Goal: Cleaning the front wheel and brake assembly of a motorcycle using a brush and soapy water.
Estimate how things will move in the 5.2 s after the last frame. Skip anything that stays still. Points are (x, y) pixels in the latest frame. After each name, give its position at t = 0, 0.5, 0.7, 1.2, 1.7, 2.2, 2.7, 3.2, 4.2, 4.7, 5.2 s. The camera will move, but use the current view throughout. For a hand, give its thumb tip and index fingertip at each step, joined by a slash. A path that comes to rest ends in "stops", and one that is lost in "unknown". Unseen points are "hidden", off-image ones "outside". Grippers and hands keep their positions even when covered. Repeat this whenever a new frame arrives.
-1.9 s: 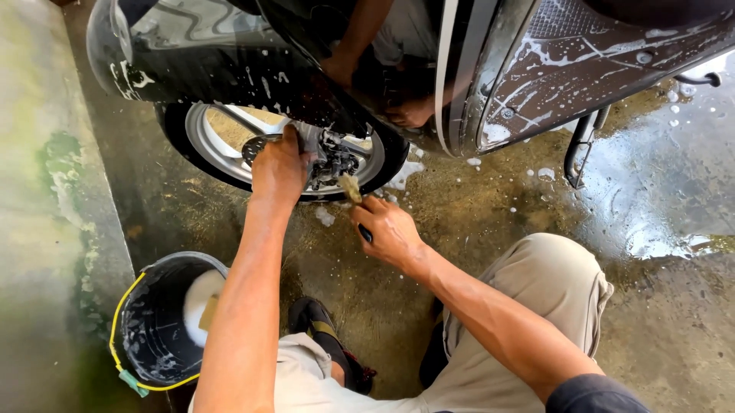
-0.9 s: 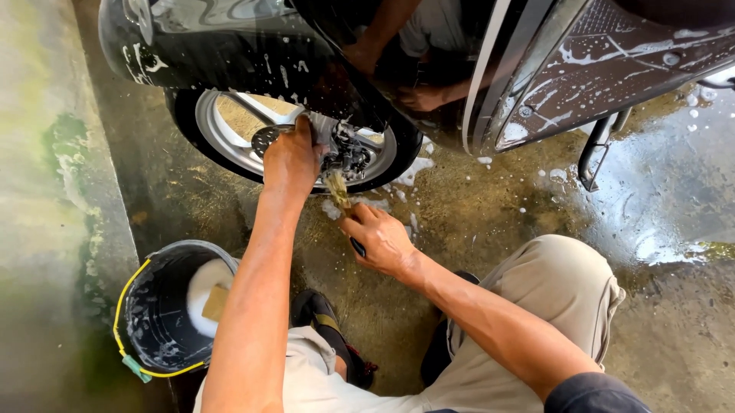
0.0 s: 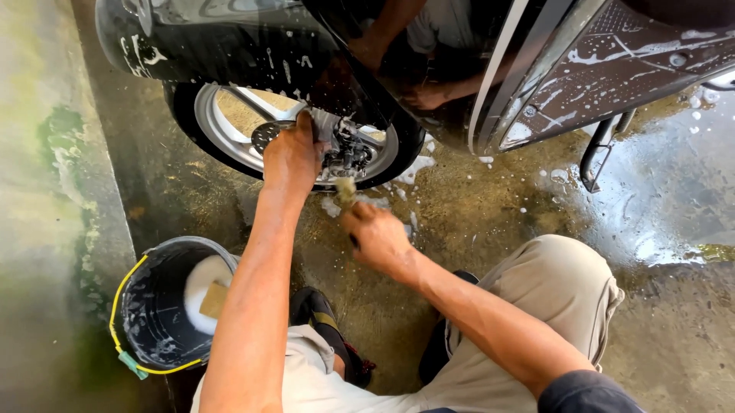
small paintbrush with black-tipped handle: (349, 209) (361, 211) (373, 204) (359, 205) (350, 215) (356, 206) (345, 217) (359, 212) (390, 178) (392, 172) (386, 172)
left hand: (325, 150)/(303, 124) (323, 149)/(301, 122) (323, 149)/(303, 124) (322, 150)/(301, 124) (322, 152)/(301, 126) (320, 153)/(299, 125) (316, 150)/(295, 123) (317, 155)/(294, 126) (309, 159)/(287, 147) (301, 151)/(283, 142) (295, 155)/(275, 144)
right hand: (354, 238)/(350, 226) (363, 230)/(359, 222) (368, 224)/(366, 218) (359, 229)/(358, 220) (357, 242)/(352, 233) (361, 236)/(357, 222) (361, 253)/(349, 232) (362, 230)/(360, 224) (398, 173)/(387, 171) (397, 167)/(384, 165) (385, 168)/(375, 166)

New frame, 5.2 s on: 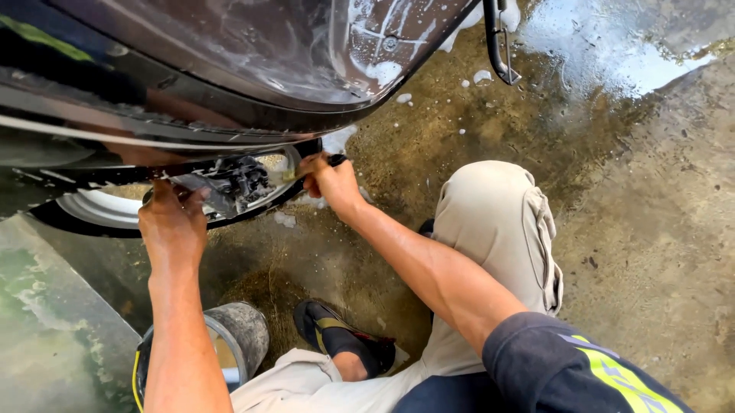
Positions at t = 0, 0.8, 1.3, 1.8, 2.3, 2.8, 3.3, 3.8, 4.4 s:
small paintbrush with black-tipped handle: (314, 165) (304, 162) (303, 163) (307, 159) (313, 163) (315, 209) (301, 222) (310, 230) (288, 227)
left hand: (203, 192)/(178, 190) (202, 202)/(176, 203) (182, 207)/(164, 203) (179, 204)/(172, 210) (185, 212)/(174, 226) (203, 224)/(194, 234) (219, 210)/(205, 221) (234, 209)/(213, 213) (242, 188)/(210, 185)
right hand: (310, 163)/(301, 164) (304, 158)/(297, 168) (299, 158)/(290, 167) (308, 164)/(295, 162) (309, 158)/(303, 181) (319, 204)/(307, 209) (301, 232)/(295, 228) (308, 244)/(311, 240) (286, 238)/(285, 235)

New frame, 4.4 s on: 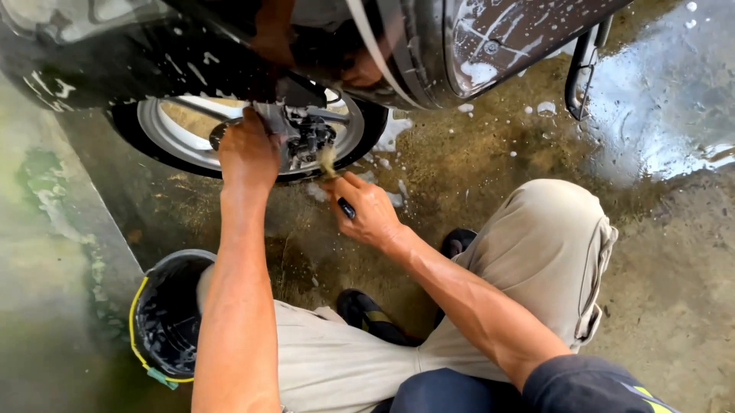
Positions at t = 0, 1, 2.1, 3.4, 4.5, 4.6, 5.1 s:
small paintbrush with black-tipped handle: (335, 185) (326, 181) (297, 175) (293, 173) (318, 165) (317, 160) (311, 166)
left hand: (283, 140)/(254, 129) (290, 129)/(261, 112) (295, 125)/(286, 113) (278, 124)/(293, 119) (291, 118)/(305, 115) stops
right hand: (331, 195)/(331, 192) (324, 188)/(317, 184) (303, 193)/(293, 190) (300, 183)/(287, 186) (328, 174)/(312, 183) (327, 173)/(310, 183) (323, 176)/(306, 184)

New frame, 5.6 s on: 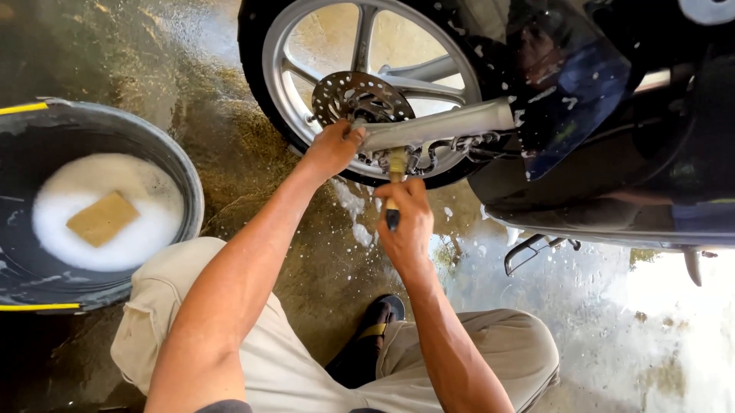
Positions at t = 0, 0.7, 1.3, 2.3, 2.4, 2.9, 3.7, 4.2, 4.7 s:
small paintbrush with black-tipped handle: (394, 188) (409, 189) (445, 186) (456, 203) (458, 203) (471, 205) (458, 204) (460, 202) (478, 209)
motorcycle front wheel with black fender: (369, 86) (369, 86) (369, 86) (369, 86) (369, 86) (371, 82) (350, 87) (337, 75) (348, 81)
left hand: (354, 131)/(351, 130) (365, 133)/(368, 112) (406, 134)/(408, 110) (430, 95)/(446, 79) (480, 80)/(503, 44) (588, 85)/(623, 12) (531, 30)/outside (525, 17)/outside (517, 55)/outside
right hand: (387, 201)/(374, 198) (402, 191)/(395, 187) (436, 186)/(435, 174) (450, 206)/(450, 195) (450, 207)/(451, 198) (464, 212)/(465, 199) (454, 208)/(459, 194) (454, 206)/(467, 186) (474, 206)/(485, 188)

